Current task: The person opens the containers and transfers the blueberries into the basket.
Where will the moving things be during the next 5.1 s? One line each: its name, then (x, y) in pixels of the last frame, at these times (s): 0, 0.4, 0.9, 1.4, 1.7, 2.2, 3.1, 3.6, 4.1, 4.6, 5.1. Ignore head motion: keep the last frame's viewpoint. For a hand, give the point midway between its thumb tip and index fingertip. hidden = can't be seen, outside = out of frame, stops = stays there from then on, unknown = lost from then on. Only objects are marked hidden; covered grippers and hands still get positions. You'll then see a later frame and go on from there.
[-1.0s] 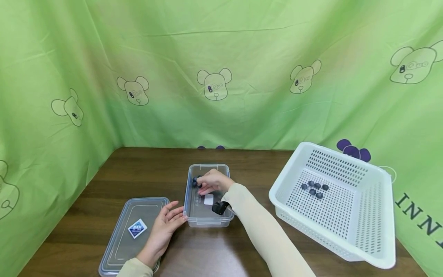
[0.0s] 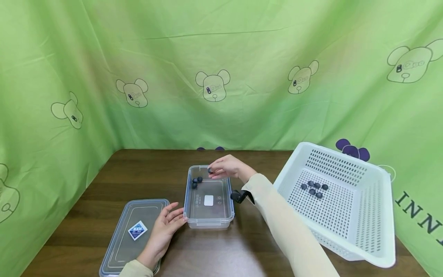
blueberry: (210, 170) (226, 162) (260, 152) (293, 153) (304, 161) (299, 178) (297, 181) stops
right hand: (221, 169) (237, 159) (270, 151) (306, 151) (316, 159) (310, 177) (306, 172) (305, 156) (278, 153) (247, 159) (223, 171)

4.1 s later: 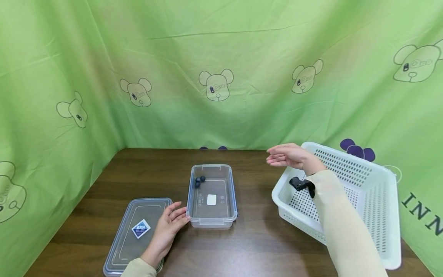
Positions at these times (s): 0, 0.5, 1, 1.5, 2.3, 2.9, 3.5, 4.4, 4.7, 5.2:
blueberry: (197, 185) (197, 185) (197, 185) (197, 185) (197, 185) (200, 184) (202, 182) (228, 162) (245, 159) (273, 155)
right hand: (281, 153) (250, 158) (226, 171) (214, 182) (210, 186) (208, 192) (211, 182) (240, 162) (256, 157) (285, 154)

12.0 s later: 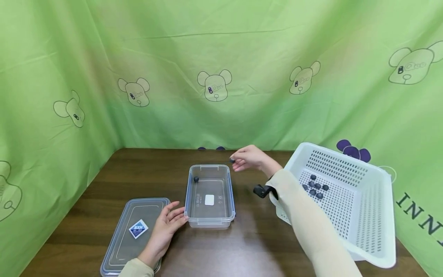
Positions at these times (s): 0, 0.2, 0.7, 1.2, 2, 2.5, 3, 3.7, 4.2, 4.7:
blueberry: (233, 160) (246, 158) (286, 157) (298, 183) (292, 195) stops
right hand: (243, 159) (257, 156) (298, 156) (309, 181) (306, 181) (290, 162) (245, 167) (215, 178) (210, 182) (205, 185)

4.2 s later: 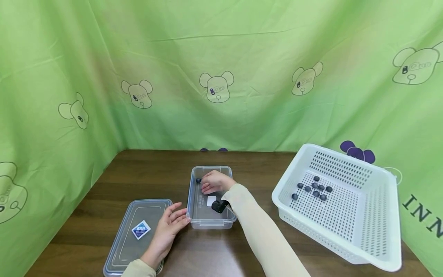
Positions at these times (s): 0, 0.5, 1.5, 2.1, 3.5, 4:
blueberry: (199, 181) (199, 182) (198, 184) (216, 167) (301, 176) hidden
right hand: (212, 183) (207, 186) (209, 183) (226, 165) (312, 173) unknown

